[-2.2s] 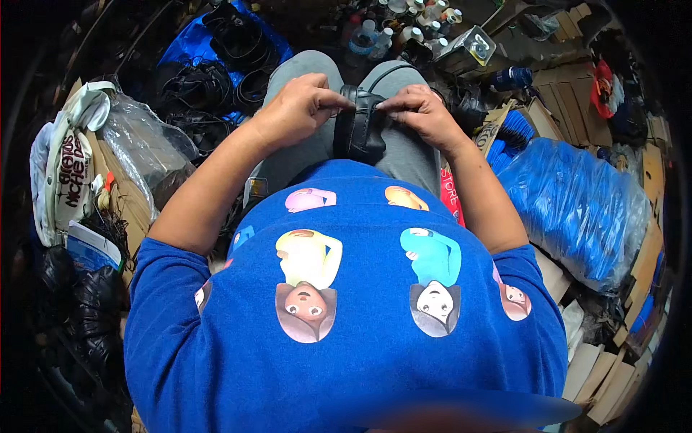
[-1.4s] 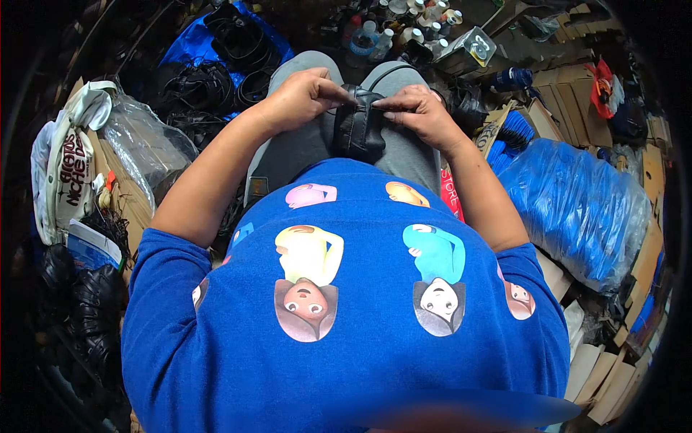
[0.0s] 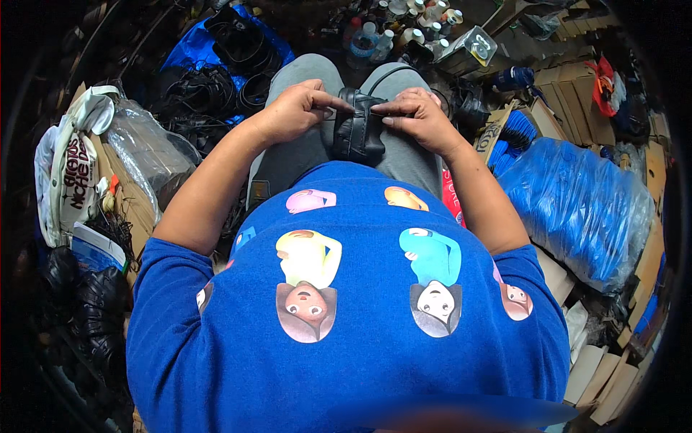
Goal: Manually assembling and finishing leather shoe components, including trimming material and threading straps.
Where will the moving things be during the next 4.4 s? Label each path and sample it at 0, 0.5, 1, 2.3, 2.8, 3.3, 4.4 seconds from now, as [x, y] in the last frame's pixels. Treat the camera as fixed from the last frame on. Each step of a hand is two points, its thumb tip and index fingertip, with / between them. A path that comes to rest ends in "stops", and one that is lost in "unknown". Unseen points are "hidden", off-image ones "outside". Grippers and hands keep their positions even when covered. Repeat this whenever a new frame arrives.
metal sewing needle: hidden hidden hidden [355, 105] [328, 104] [301, 104] hidden
left hand: [329, 118]/[349, 111] [324, 108]/[341, 101] [332, 113]/[349, 105] [340, 108]/[337, 101] [323, 107]/[331, 105] [283, 112]/[282, 106] [359, 113]/[370, 97]
right hand: [387, 126]/[376, 111] [394, 117]/[380, 111] [395, 118]/[381, 109] [390, 109]/[395, 109] [395, 111]/[387, 106] [429, 116]/[431, 109] [399, 110]/[389, 96]

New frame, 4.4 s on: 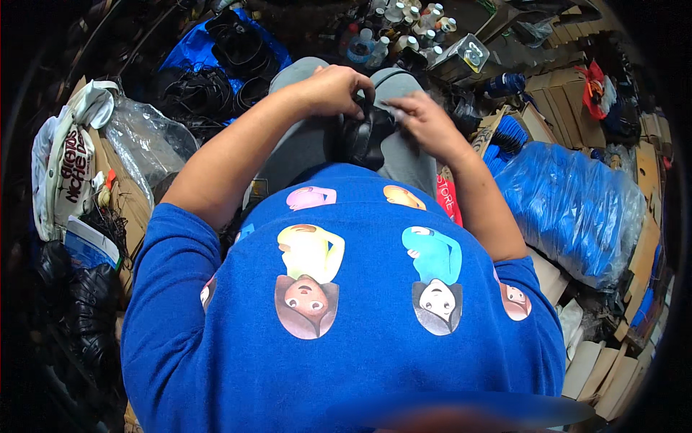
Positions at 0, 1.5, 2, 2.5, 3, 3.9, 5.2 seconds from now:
left hand: [356, 116]/[367, 101] [358, 115]/[367, 99] [337, 106]/[352, 94] [336, 114]/[343, 106] [345, 116]/[350, 112] [345, 116]/[355, 109] [338, 114]/[348, 105]
right hand: [395, 113]/[385, 100] [384, 124]/[381, 119] [393, 127]/[382, 116] [393, 125]/[381, 116] [392, 128]/[379, 118] [385, 128]/[379, 115] [386, 109]/[386, 105]

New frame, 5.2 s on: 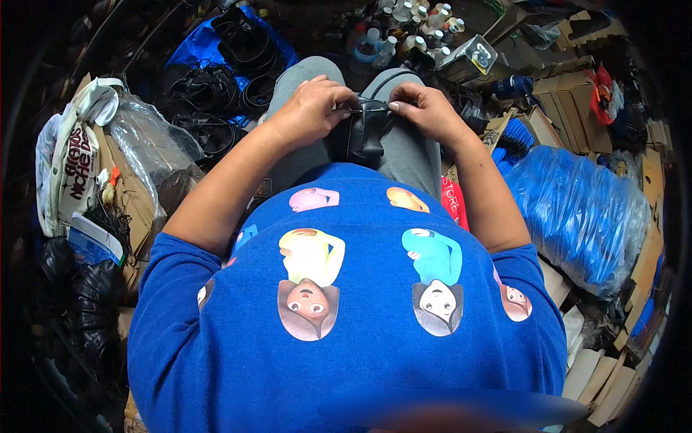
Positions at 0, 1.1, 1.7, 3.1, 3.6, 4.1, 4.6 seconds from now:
metal sewing needle: [356, 110] hidden hidden hidden [383, 111] [389, 95] [397, 77]
metal sewing needle: [382, 108] [379, 112] hidden hidden [352, 108] hidden hidden
left hand: [343, 113]/[354, 104] [341, 115]/[359, 108] [346, 115]/[365, 108] [362, 116]/[361, 107] [341, 112]/[339, 104] [308, 116]/[316, 114] [342, 53]/[349, 63]
right hand: [392, 109]/[392, 104] [392, 114]/[390, 106] [385, 98]/[382, 89] [377, 119]/[377, 112] [395, 115]/[395, 109] [415, 120]/[409, 119] [412, 72]/[402, 76]

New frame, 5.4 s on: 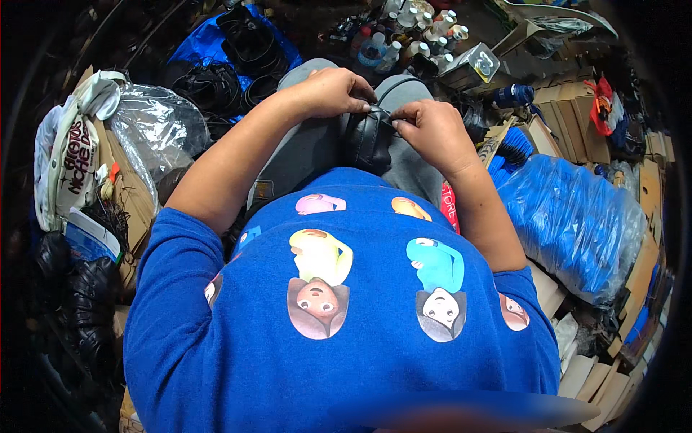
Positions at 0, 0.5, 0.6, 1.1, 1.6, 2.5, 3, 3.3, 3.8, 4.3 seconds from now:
metal sewing needle: [387, 117] hidden hidden hidden [414, 87] [407, 80] [408, 81] [408, 81] [409, 81] hidden
left hand: [363, 109]/[370, 97] [362, 86]/[368, 73] [370, 91]/[373, 82] [386, 96]/[386, 87] [383, 91]/[386, 86] [385, 87]/[389, 80] [379, 86]/[389, 76] [376, 65]/[384, 60] [388, 90]/[388, 86] [400, 108]/[404, 108]
right hand: [401, 124]/[395, 117] [420, 83]/[418, 88] [420, 82]/[420, 86] [426, 83]/[427, 86] [421, 86]/[419, 87] [418, 77]/[419, 82] [415, 76]/[417, 77] [416, 76]/[417, 78] [415, 80]/[408, 79] [410, 89]/[403, 88]

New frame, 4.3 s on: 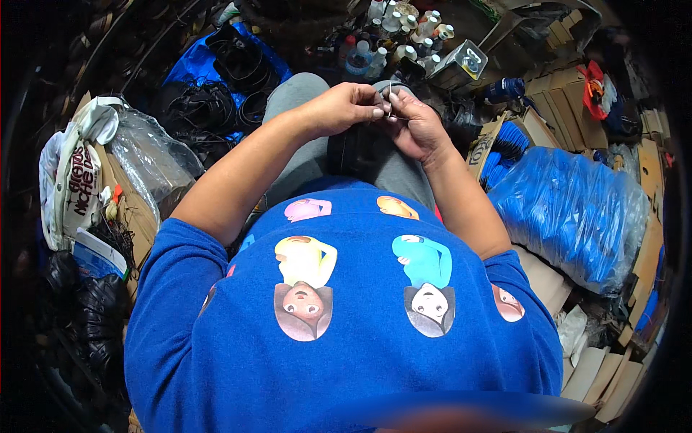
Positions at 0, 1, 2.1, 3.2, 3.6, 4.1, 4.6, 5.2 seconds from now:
left hand: [384, 114]/[388, 114] [350, 119]/[360, 109] [350, 130]/[362, 118] [330, 122]/[335, 114] [311, 96]/[313, 92] [336, 125]/[348, 115] [339, 128]/[346, 122] [345, 132]/[352, 129]
right hand: [393, 94]/[386, 94] [385, 123]/[379, 116] [382, 132]/[380, 127] [392, 147]/[382, 134] [389, 151]/[379, 138] [390, 137]/[376, 130] stops

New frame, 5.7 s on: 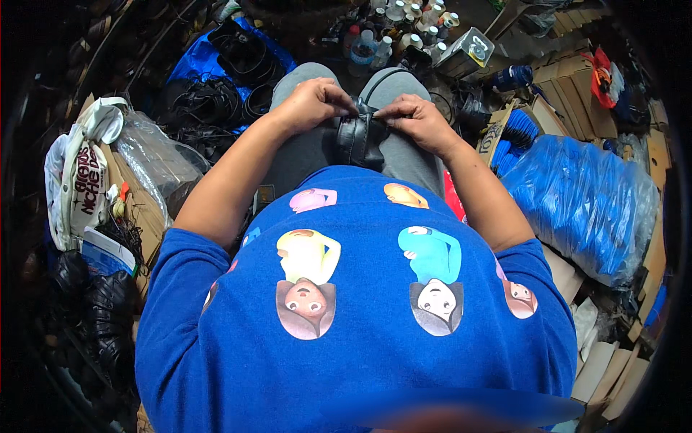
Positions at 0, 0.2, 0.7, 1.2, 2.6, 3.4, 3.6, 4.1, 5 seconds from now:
metal sewing needle: hidden [377, 121] [371, 124] hidden [318, 119] hidden hidden hidden [365, 77]
left hand: [344, 116]/[355, 110] [337, 118]/[349, 112] [346, 123]/[346, 112] [351, 115]/[354, 102] [300, 124]/[302, 118] [329, 60]/[332, 77] [329, 63]/[329, 81] [347, 73]/[349, 58] [345, 86]/[351, 78]
right hand: [390, 126]/[378, 117] [389, 129]/[381, 118] [378, 129]/[379, 116] [370, 118]/[372, 116] [416, 123]/[408, 117] [403, 73]/[399, 85] [406, 77]/[402, 87] [409, 70]/[403, 67] [362, 117]/[359, 110]

